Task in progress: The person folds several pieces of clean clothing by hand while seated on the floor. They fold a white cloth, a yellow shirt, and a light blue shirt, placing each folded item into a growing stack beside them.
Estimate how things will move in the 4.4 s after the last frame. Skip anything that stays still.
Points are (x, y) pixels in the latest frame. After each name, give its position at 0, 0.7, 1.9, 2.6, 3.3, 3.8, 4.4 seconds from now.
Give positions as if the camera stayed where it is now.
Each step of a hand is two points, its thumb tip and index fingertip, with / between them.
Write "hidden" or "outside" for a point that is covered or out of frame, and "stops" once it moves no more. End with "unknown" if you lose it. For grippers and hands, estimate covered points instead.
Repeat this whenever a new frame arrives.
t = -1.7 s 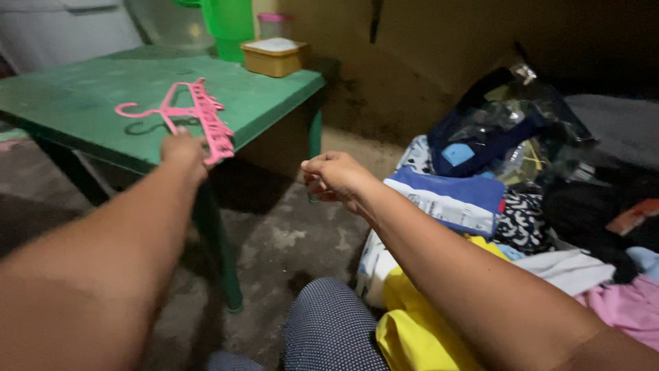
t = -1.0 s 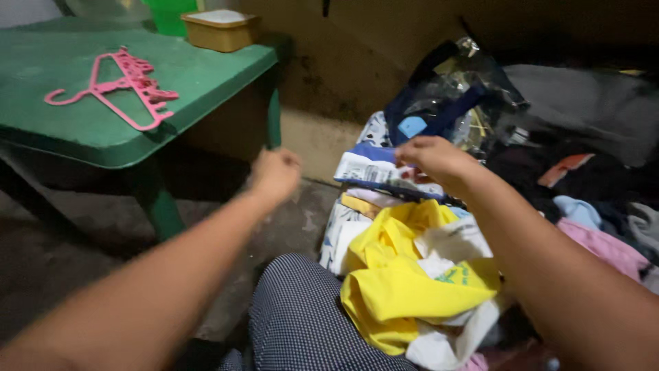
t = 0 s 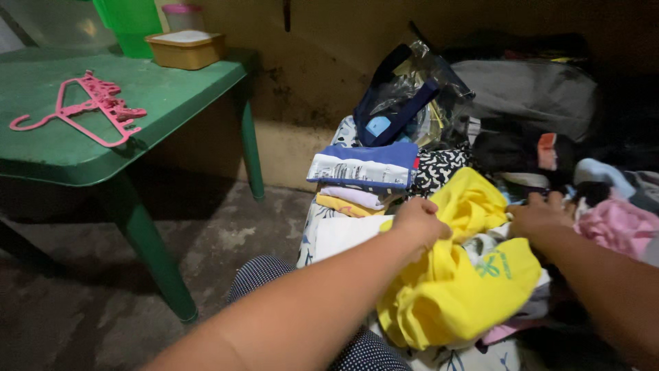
yellow garment with green logo: (458, 268) (466, 313) (342, 260) (281, 231) (256, 234) (250, 230) (229, 133)
left hand: (451, 237)/(435, 212) (480, 297)/(474, 261) (359, 195)/(334, 174) (242, 158)/(267, 165) (200, 146)/(224, 150) (257, 163)/(264, 161) (307, 183)/(326, 191)
right hand: (506, 242)/(505, 211) (445, 256)/(437, 242) (345, 166)/(335, 169) (383, 141)/(381, 138) (290, 204)/(286, 201) (275, 189)/(275, 194) (270, 106)/(251, 116)

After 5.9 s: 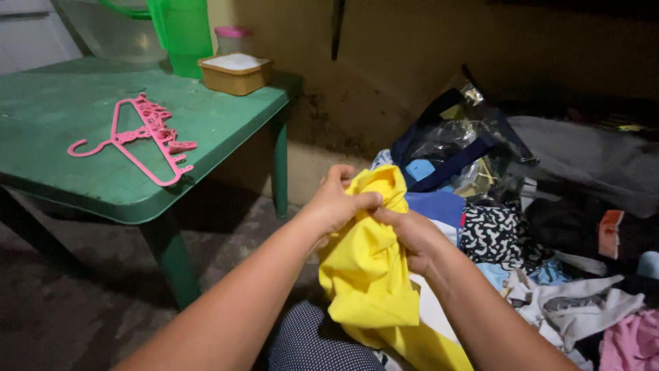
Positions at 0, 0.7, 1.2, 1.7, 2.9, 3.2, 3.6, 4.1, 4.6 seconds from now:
yellow garment with green logo: (371, 263) (369, 211) (369, 215) (378, 207) (319, 211) (348, 230) (332, 218) (332, 210) (313, 209)
left hand: (379, 198)/(352, 173) (336, 140)/(339, 139) (312, 152)/(319, 156) (282, 143)/(284, 152) (214, 118)/(227, 122) (354, 183)/(340, 153) (330, 167)/(328, 170) (224, 159)/(223, 159) (188, 142)/(188, 139)
right hand: (373, 208)/(360, 208) (384, 158)/(365, 168) (412, 156)/(391, 166) (475, 141)/(452, 148) (430, 170)/(424, 179) (373, 159)/(366, 168) (384, 193)/(380, 196) (486, 163)/(472, 165) (474, 146)/(455, 149)

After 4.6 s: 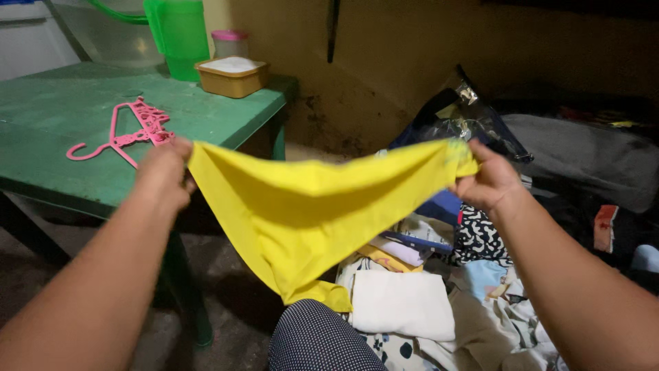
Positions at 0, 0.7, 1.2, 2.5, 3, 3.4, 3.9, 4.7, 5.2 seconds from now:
yellow garment with green logo: (314, 206) (315, 191) (330, 214) (350, 233) (361, 217) (369, 223) (370, 222) (380, 232) (374, 244)
left hand: (190, 142)/(190, 140) (198, 141)/(186, 128) (279, 141)/(279, 130) (356, 194)/(344, 187) (337, 218)/(329, 210) (364, 191)/(356, 187) (362, 220)/(350, 214) (335, 218)/(328, 212) (353, 219)/(348, 214)
right hand: (473, 142)/(453, 145) (494, 142)/(480, 147) (442, 138)/(428, 139) (365, 167)/(358, 168) (383, 134)/(377, 138) (384, 149)/(378, 152) (400, 132)/(394, 134) (409, 140)/(405, 143) (359, 211)/(356, 211)

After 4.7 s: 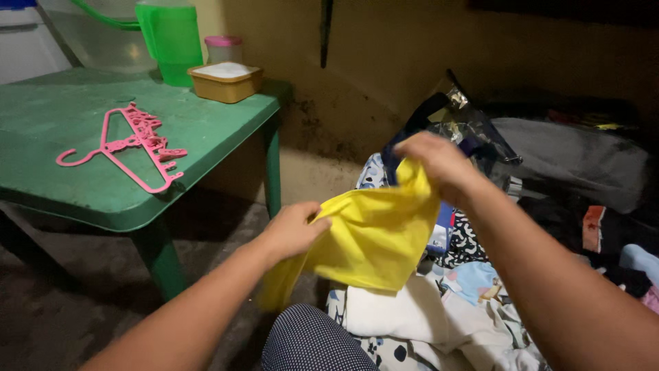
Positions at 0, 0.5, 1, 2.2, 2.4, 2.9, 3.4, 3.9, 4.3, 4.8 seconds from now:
yellow garment with green logo: (373, 235) (367, 247) (372, 226) (365, 223) (366, 222) (354, 224) (348, 257) (350, 250) (349, 250) (350, 256)
left hand: (328, 222)/(321, 216) (346, 223)/(341, 218) (314, 246)/(310, 237) (293, 213)/(294, 225) (286, 208)/(285, 221) (277, 206)/(266, 207) (332, 218)/(326, 212) (295, 195)/(304, 203) (292, 217)/(299, 202) (324, 230)/(315, 227)
right hand: (400, 143)/(396, 147) (352, 215)/(349, 214) (370, 176)/(376, 179) (388, 174)/(393, 179) (387, 170)/(392, 176) (381, 179)/(389, 180) (332, 222)/(327, 214) (343, 216)/(347, 215) stops

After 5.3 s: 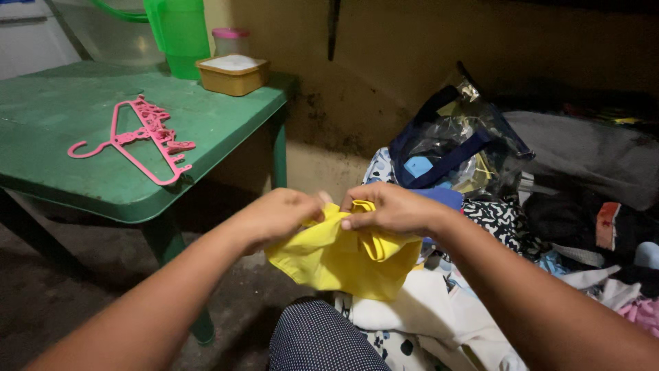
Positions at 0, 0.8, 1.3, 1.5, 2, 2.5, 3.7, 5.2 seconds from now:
yellow garment with green logo: (352, 256) (356, 254) (367, 250) (367, 248) (354, 230) (348, 223) (276, 234) (283, 196)
left hand: (320, 208)/(316, 223) (325, 212)/(344, 220) (314, 245)/(312, 242) (304, 227)/(302, 231) (210, 202)/(201, 207) (186, 164)/(186, 165) (110, 142)/(109, 147) (246, 115)/(248, 118)
right hand: (343, 227)/(345, 225) (352, 219)/(349, 218) (363, 209)/(360, 210) (365, 206)/(362, 206) (448, 161)/(446, 173) (449, 193)/(440, 176) (336, 150)/(337, 156) (304, 185)/(298, 179)

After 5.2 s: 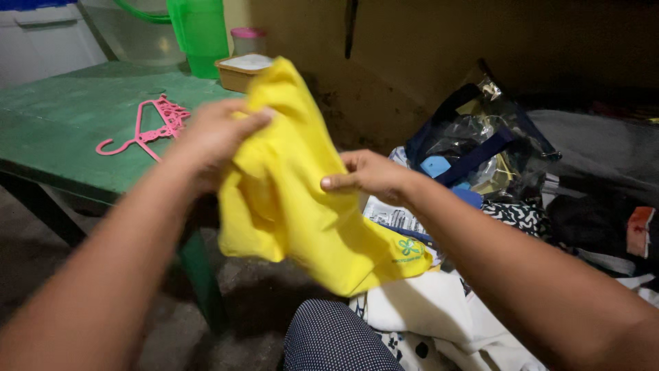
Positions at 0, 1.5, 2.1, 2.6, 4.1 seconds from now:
yellow garment with green logo: (304, 196) (264, 205) (242, 221) (257, 230) (328, 254)
left hand: (269, 115)/(271, 118) (188, 137)/(194, 128) (122, 131)/(133, 127) (171, 160)/(178, 167) (319, 212)/(313, 211)
right hand: (325, 185)/(318, 179) (350, 215)/(350, 210) (380, 226)/(382, 230) (403, 207)/(402, 213) (362, 198)/(360, 189)

